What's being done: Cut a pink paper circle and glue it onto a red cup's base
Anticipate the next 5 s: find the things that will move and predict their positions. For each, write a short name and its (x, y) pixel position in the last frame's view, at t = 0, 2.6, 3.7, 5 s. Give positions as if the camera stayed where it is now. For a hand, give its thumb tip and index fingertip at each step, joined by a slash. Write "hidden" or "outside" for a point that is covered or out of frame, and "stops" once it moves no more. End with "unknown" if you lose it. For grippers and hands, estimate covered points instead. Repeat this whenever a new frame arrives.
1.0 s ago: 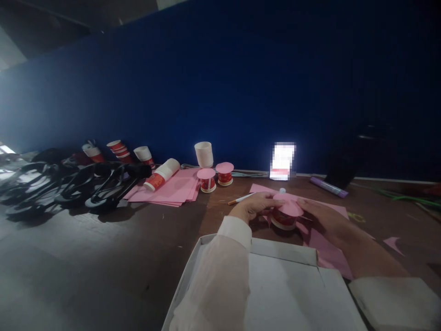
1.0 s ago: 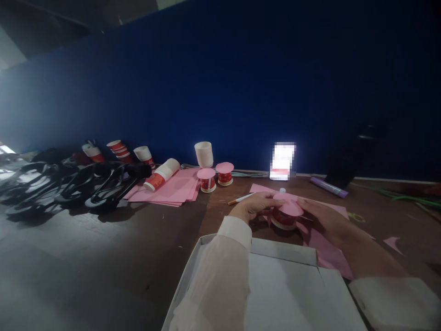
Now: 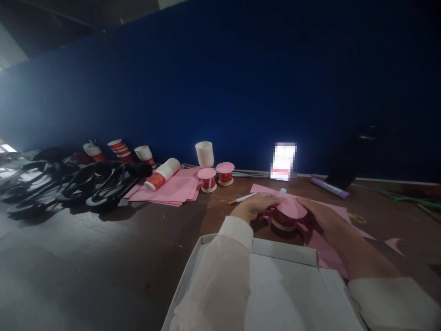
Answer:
left hand: (289, 199)/(282, 201) (287, 195)/(283, 200) (295, 211)/(291, 203) (293, 232)/(295, 206)
right hand: (293, 197)/(289, 198) (288, 197)/(287, 198) (295, 210)/(281, 196) (306, 195)/(289, 195)

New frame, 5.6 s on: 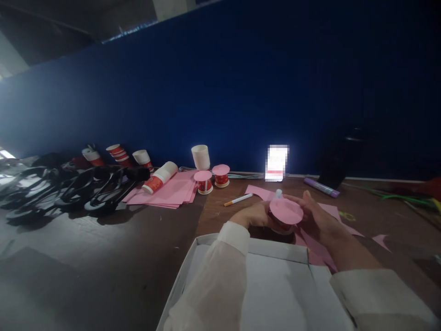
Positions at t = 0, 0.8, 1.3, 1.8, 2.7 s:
red cup with pink paper circle: (285, 215) (253, 192) (240, 182) (211, 181) (192, 190)
right hand: (301, 190)/(282, 196) (296, 192)/(284, 198) (279, 200)/(276, 203) (276, 204)/(274, 204) (278, 207)/(274, 205)

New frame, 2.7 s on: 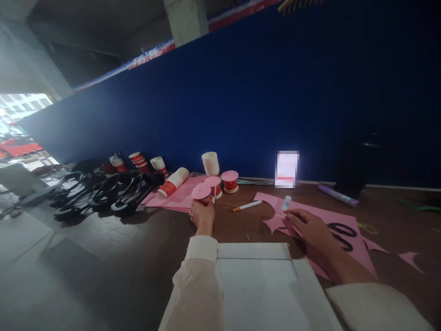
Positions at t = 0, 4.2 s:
left hand: (210, 201)/(199, 201) (152, 230)/(141, 232)

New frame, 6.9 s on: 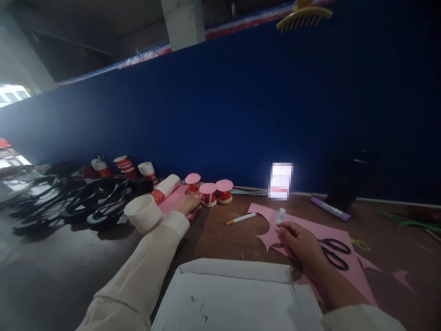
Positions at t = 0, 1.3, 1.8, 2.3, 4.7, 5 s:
red patterned paper cup: hidden hidden hidden hidden (263, 187) (281, 208)
left hand: (203, 197)/(203, 200) (225, 201)/(227, 200) (240, 220)/(242, 220) (243, 220)/(244, 216) (236, 197)/(240, 190) (282, 216)/(276, 216)
right hand: (280, 227)/(276, 227) (281, 225)/(278, 225) (317, 218)/(312, 213) (299, 225)/(291, 220) (290, 225)/(286, 223) (301, 217)/(297, 210)

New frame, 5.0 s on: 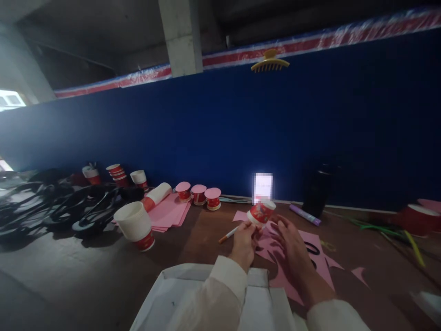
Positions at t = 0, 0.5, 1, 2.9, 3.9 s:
red patterned paper cup: (260, 213) (276, 221) (263, 217) (227, 203) (244, 219)
white pen with orange end: (230, 234) (230, 234) (230, 234) (239, 220) (264, 222)
left hand: (262, 221)/(256, 220) (274, 229)/(272, 231) (260, 223)/(259, 224) (221, 205)/(224, 204) (239, 222)/(230, 219)
right hand: (277, 221)/(276, 215) (280, 217)/(274, 218) (269, 221)/(267, 213) (255, 224)/(255, 226) (269, 224)/(267, 221)

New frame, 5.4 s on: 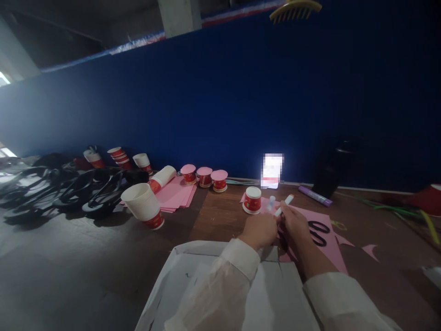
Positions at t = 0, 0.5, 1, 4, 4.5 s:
red patterned paper cup: (252, 200) (252, 200) (252, 199) hidden (264, 195)
white pen with orange end: (283, 207) (303, 199) (299, 202) (293, 210) (292, 211)
left hand: (282, 222)/(273, 227) (284, 223)/(272, 225) (260, 207)/(239, 190) unknown

